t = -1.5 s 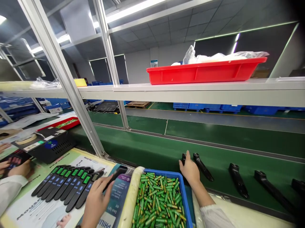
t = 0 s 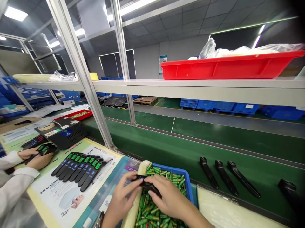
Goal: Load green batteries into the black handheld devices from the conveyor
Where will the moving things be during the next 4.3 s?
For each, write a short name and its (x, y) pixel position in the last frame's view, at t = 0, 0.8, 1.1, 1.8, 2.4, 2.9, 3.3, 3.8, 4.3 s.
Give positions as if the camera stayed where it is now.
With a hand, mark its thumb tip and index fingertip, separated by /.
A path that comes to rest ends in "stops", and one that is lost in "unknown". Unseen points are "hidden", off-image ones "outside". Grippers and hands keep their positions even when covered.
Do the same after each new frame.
black handheld device: (145, 184) (197, 162) (224, 180) stops
black handheld device: (91, 175) (101, 169) (137, 197) (179, 158) (203, 167) stops
black handheld device: (87, 174) (87, 174) (87, 174) (94, 167) (137, 188) (156, 170) (193, 158) (281, 195) (281, 195)
black handheld device: hidden hidden (80, 173) (80, 173) (80, 173) (108, 175) (109, 172) (142, 182) (184, 153)
black handheld device: hidden hidden hidden hidden (98, 175) (98, 175) (98, 175) (98, 175) (106, 171)
left hand: (135, 186)/(139, 177) (101, 173)/(103, 168) (131, 198)/(138, 188) (94, 174)/(89, 169) (124, 194)/(130, 184) (109, 182)/(108, 175) (108, 181)/(107, 173) (123, 185)/(125, 173) (103, 176)/(103, 172)
right hand: (153, 193)/(146, 179) (195, 156)/(201, 156) (153, 194)/(151, 167) (180, 157)/(184, 151) (156, 189)/(152, 167) (161, 173)/(160, 165) (190, 157)/(195, 156) (154, 191)/(149, 181) (186, 153)/(187, 152)

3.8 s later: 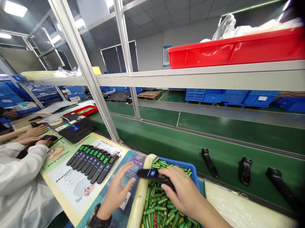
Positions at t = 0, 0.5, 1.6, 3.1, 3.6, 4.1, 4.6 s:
black handheld device: (155, 177) (195, 146) (291, 188) stops
black handheld device: (106, 169) (114, 162) (161, 165) (231, 166) stops
black handheld device: (100, 169) (100, 169) (100, 169) (175, 156) (220, 158) stops
black handheld device: hidden hidden (95, 166) (102, 159) (137, 164) (157, 166) (198, 152)
black handheld device: hidden hidden hidden (98, 162) (98, 162) (116, 163) (126, 164)
left hand: (131, 176)/(132, 165) (112, 167)/(111, 163) (129, 171)/(129, 162) (102, 163)/(99, 159) (129, 171)/(133, 163) (122, 171)/(119, 164) (122, 171)/(123, 163)
right hand: (163, 183)/(156, 173) (195, 146)/(195, 146) (166, 174)/(161, 165) (177, 159)/(177, 153) (187, 153)/(192, 144) (164, 172)/(160, 168) (195, 151)/(201, 148)

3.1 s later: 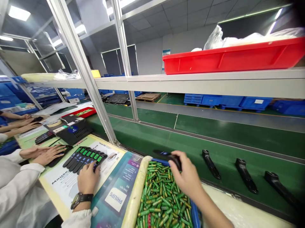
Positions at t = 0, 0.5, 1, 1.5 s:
black handheld device: (168, 158) (209, 159) stops
black handheld device: (99, 161) (133, 166) (151, 168) (193, 154)
black handheld device: (93, 159) (93, 159) (112, 165) (121, 166)
left hand: (99, 165)/(95, 162) (125, 173)/(129, 165) (118, 174)/(115, 166) (118, 173)/(119, 166)
right hand: (171, 161)/(172, 155) (182, 155)/(187, 147) (159, 174)/(155, 170) (191, 153)/(197, 151)

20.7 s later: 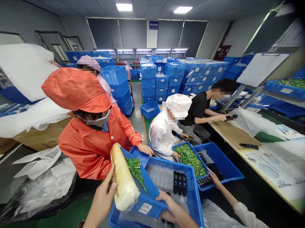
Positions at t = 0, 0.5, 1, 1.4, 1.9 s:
blue battery tray with foam-padded edge: (136, 181) (134, 182) (133, 183) (134, 184) (139, 187)
left hand: (116, 182)/(114, 167) (118, 165)/(119, 158) (121, 161)/(122, 155) (125, 161)/(125, 155) (130, 163)/(129, 153)
right hand: (157, 201)/(152, 195) (144, 210)/(147, 209) (146, 195)/(141, 195) (146, 202)/(137, 216) (146, 206)/(136, 218)

